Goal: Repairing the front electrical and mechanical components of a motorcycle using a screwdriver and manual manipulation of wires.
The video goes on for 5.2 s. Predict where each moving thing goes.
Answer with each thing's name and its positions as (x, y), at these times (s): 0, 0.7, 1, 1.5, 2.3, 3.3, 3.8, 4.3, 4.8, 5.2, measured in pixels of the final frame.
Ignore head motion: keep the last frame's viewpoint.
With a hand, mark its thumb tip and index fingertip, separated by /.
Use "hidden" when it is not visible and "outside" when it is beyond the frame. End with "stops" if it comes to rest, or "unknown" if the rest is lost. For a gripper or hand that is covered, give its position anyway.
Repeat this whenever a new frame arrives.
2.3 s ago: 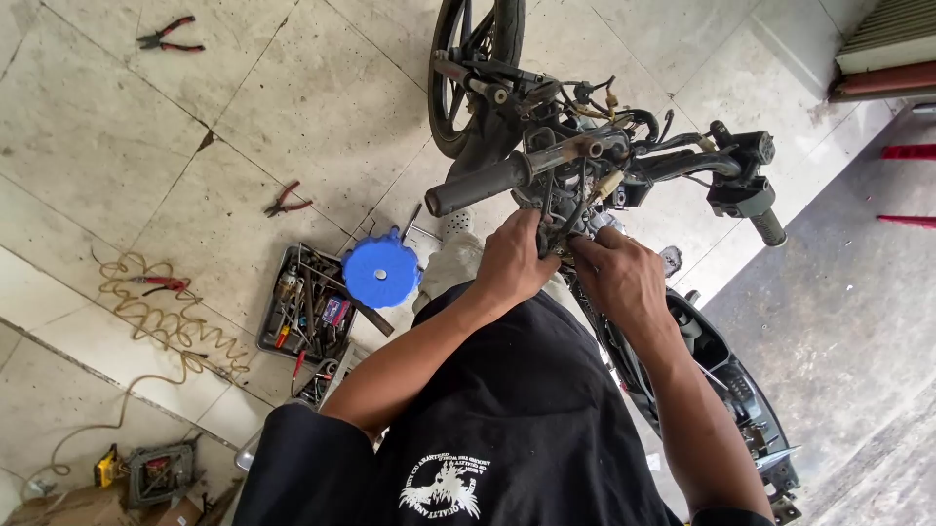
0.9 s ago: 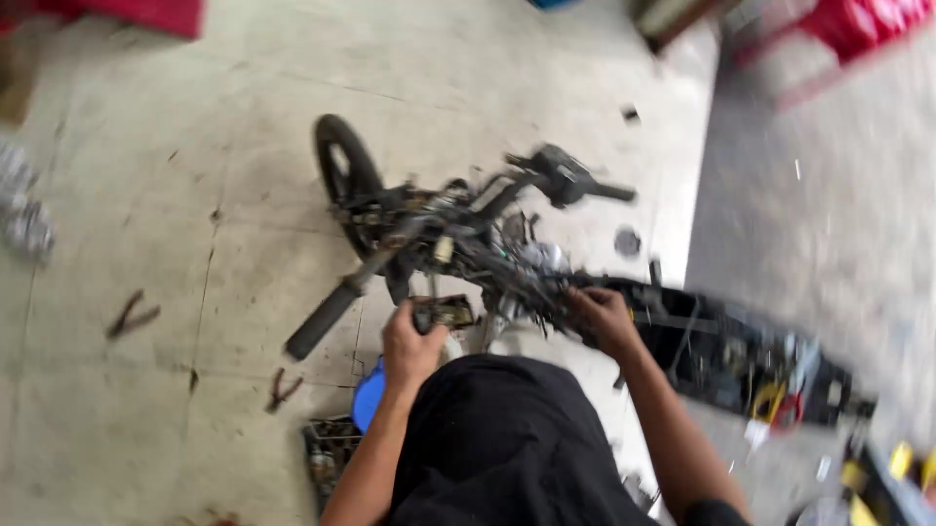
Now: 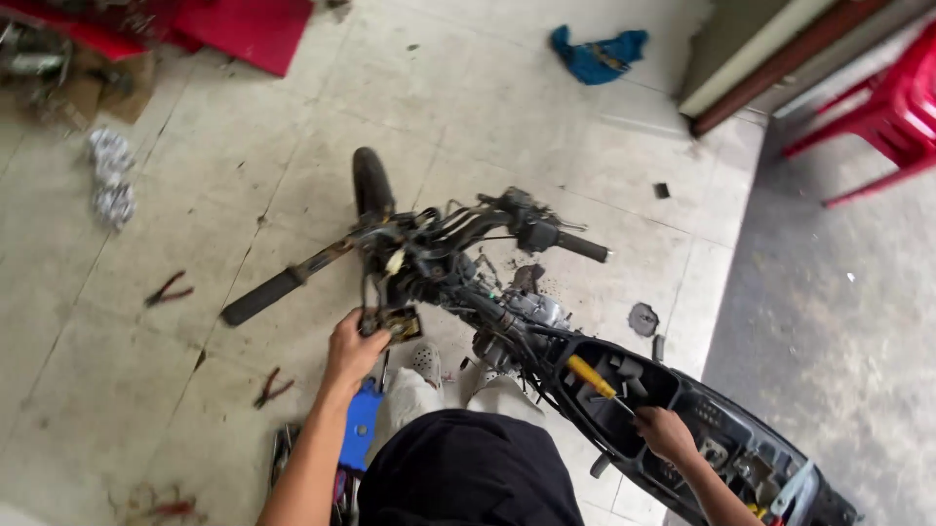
large yellow and red screwdriver: (601, 386) (515, 252) (488, 243) (473, 246) (444, 270) (429, 280) (428, 287) (437, 302) (422, 304) (419, 302)
right hand: (637, 421)/(638, 428) (451, 288)/(452, 284) (433, 286)/(434, 284) (421, 286)/(419, 286) (390, 310)/(401, 303) (379, 305)/(375, 302) (378, 311)/(374, 307) (380, 319)/(386, 315) (368, 317)/(376, 309) (381, 313)/(377, 310)

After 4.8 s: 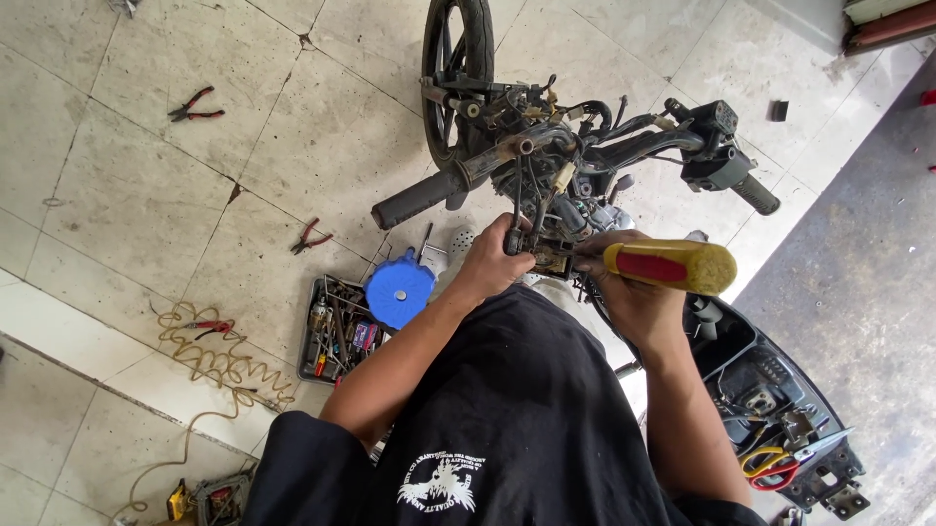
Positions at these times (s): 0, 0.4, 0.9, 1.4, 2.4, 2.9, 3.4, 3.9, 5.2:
large yellow and red screwdriver: (651, 262) (640, 254) (626, 284) (637, 289) (660, 293) (630, 299) (650, 307) (691, 311) (647, 307)
left hand: (527, 257)/(529, 227) (550, 250)/(531, 234) (529, 253)/(523, 230) (543, 252)/(531, 228) (540, 250)/(531, 228) (540, 251)/(533, 227) (544, 245)/(533, 229) (544, 248)/(545, 231) (502, 245)/(508, 229)
right hand: (567, 256)/(579, 249) (581, 254)/(576, 248) (589, 272)/(584, 261) (574, 270)/(575, 256) (577, 268)/(577, 255) (582, 283)/(580, 263) (577, 270)/(600, 263) (591, 267)/(586, 262) (679, 334)/(677, 324)

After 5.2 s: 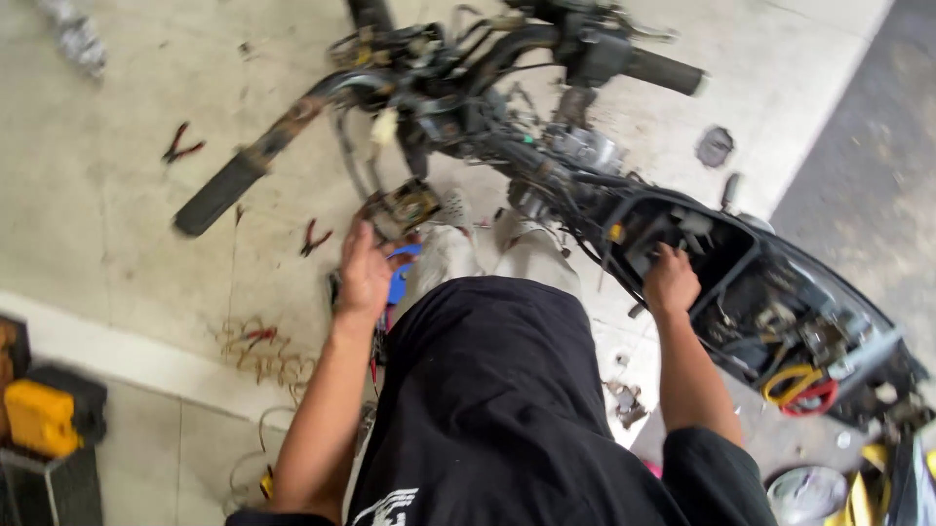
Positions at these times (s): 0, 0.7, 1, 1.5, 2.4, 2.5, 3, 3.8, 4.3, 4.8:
handlebar switch housing with cable: (404, 207) (404, 207) (404, 207) (404, 207) (404, 207) (404, 207) (404, 207) (404, 207) (405, 211) (434, 214)
small dark screwdriver: hidden (421, 266) (415, 281) (446, 272) (437, 252) (432, 255) (470, 255) (444, 196) (403, 191) (410, 197)
left hand: (364, 225)/(382, 203) (433, 264)/(459, 267) (417, 263)/(464, 246) (375, 257)/(441, 211) (403, 312)/(390, 299) (396, 314)/(386, 305) (390, 315)/(376, 308) (377, 258)/(378, 252) (401, 220)/(411, 197) (427, 219)/(434, 211)
right hand: (660, 259)/(658, 248) (483, 263)/(469, 244) (432, 307)/(430, 295) (433, 299)/(435, 295) (457, 288)/(452, 286) (450, 293)/(447, 292) (438, 301)/(445, 274) (438, 210)/(448, 174) (399, 197)/(400, 172) (402, 201)/(405, 179)

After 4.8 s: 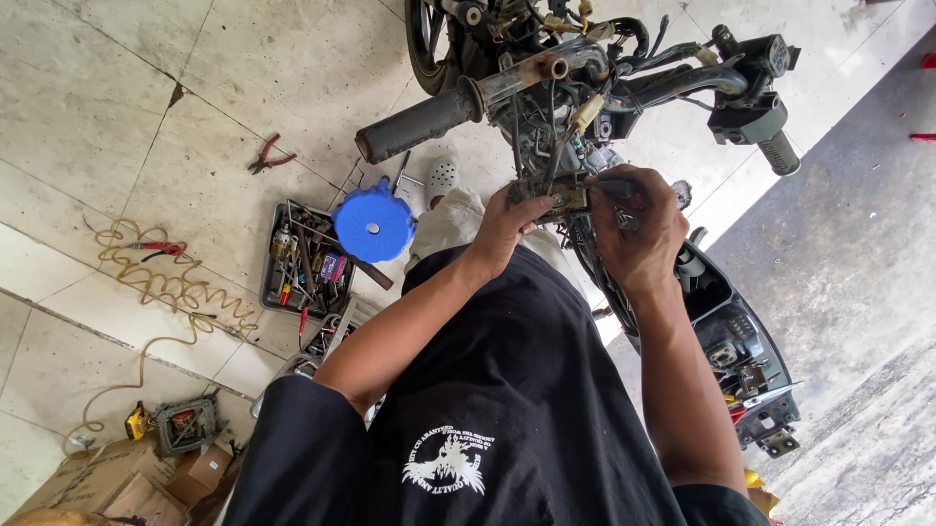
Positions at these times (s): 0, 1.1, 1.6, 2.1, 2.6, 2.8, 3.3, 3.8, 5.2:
handlebar switch housing with cable: (551, 197) (555, 201) (552, 201) (538, 199) (529, 198) (528, 195) (525, 195) (524, 188) (536, 190)
left hand: (549, 201)/(547, 193) (528, 197)/(543, 195) (542, 194)/(541, 209) (552, 194)/(544, 192) (546, 191)/(538, 195) (544, 192)/(538, 196) (542, 194)/(533, 191) (541, 194)/(530, 190) (535, 246)/(559, 245)
right hand: (594, 187)/(625, 171) (601, 195)/(599, 179) (601, 190)/(613, 173) (598, 203)/(614, 205) (586, 198)/(566, 192) (599, 194)/(586, 198) (577, 205)/(571, 197) (587, 199)/(564, 201) (556, 282)/(536, 255)

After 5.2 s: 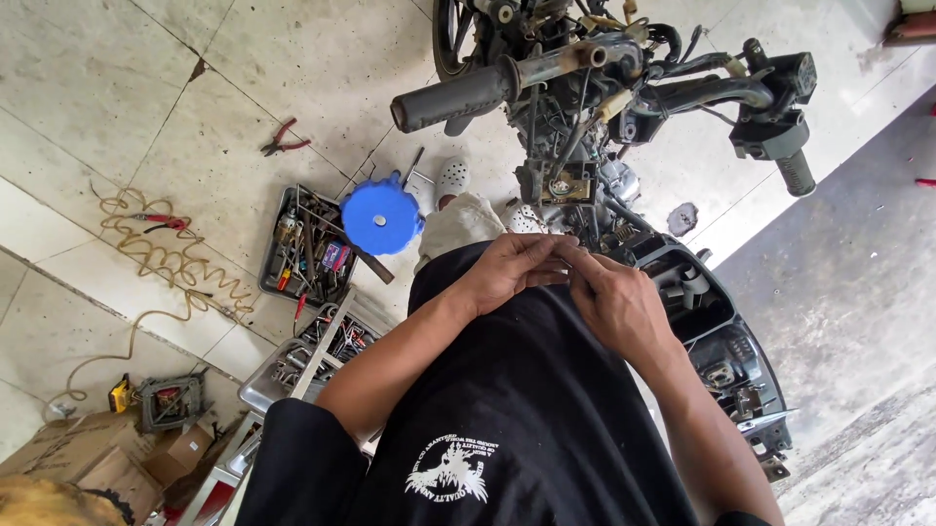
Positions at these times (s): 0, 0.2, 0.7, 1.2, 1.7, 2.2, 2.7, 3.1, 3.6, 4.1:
handlebar switch housing with cable: (556, 184) (556, 184) (556, 184) (547, 186) (560, 190) (553, 188) (548, 187) (540, 182) (548, 184) (527, 179)
small dark screwdriver: hidden (562, 263) (559, 263) (588, 187) (590, 189) (584, 202) (575, 207) (557, 190) (666, 204) (653, 319)
left hand: (550, 240)/(574, 241) (548, 224)/(575, 227) (567, 221)/(592, 223) (575, 211)/(563, 174) (588, 209)/(577, 191) (575, 207)/(566, 189) (570, 204)/(561, 186) (560, 184)/(545, 177) (560, 184)/(550, 179) (549, 173)/(521, 165)
right hand: (569, 275)/(552, 247) (567, 282)/(567, 253) (549, 268)/(558, 268) (578, 177)/(586, 178) (592, 191)/(598, 188) (589, 202)/(591, 195) (592, 209)/(584, 197) (579, 202)/(574, 191) (645, 208)/(645, 194) (648, 325)/(650, 316)

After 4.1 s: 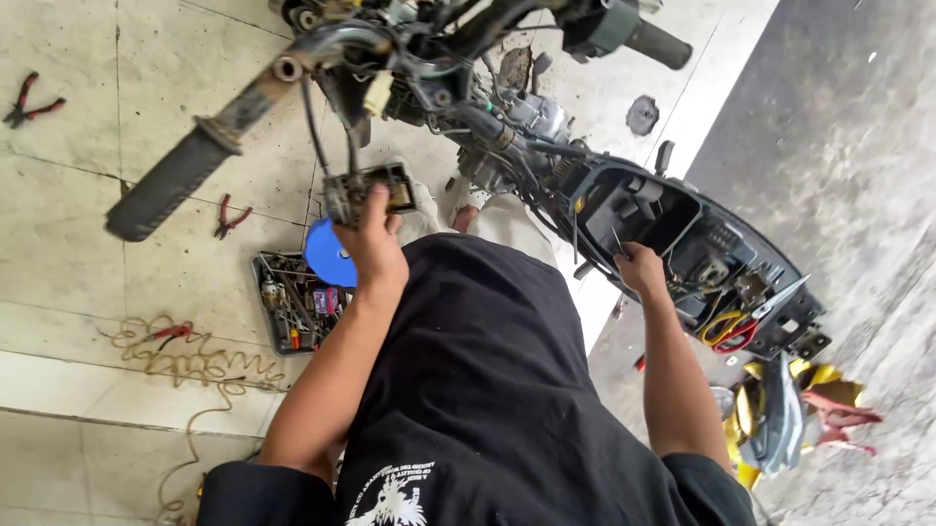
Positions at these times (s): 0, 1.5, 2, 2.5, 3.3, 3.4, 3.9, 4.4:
large yellow and red screwdriver: hidden (513, 143) (488, 148) (473, 158) (447, 204) (433, 221) (493, 247) (534, 229)
handlebar switch housing with cable: (370, 194) (393, 186) (392, 185) (386, 186) (374, 192) (373, 191) (348, 192) (348, 178)
left hand: (384, 179)/(360, 181) (416, 178)/(412, 176) (415, 177)/(414, 177) (406, 181)/(407, 175) (392, 179)/(388, 172) (392, 180)/(387, 176) (371, 184)/(368, 190) (369, 174)/(351, 171)
right hand: (616, 254)/(618, 243) (403, 191)/(398, 185) (397, 192)/(390, 192) (380, 205)/(381, 190) (363, 264)/(360, 184) (371, 271)/(374, 152) (566, 273)/(549, 253) (602, 281)/(598, 218)

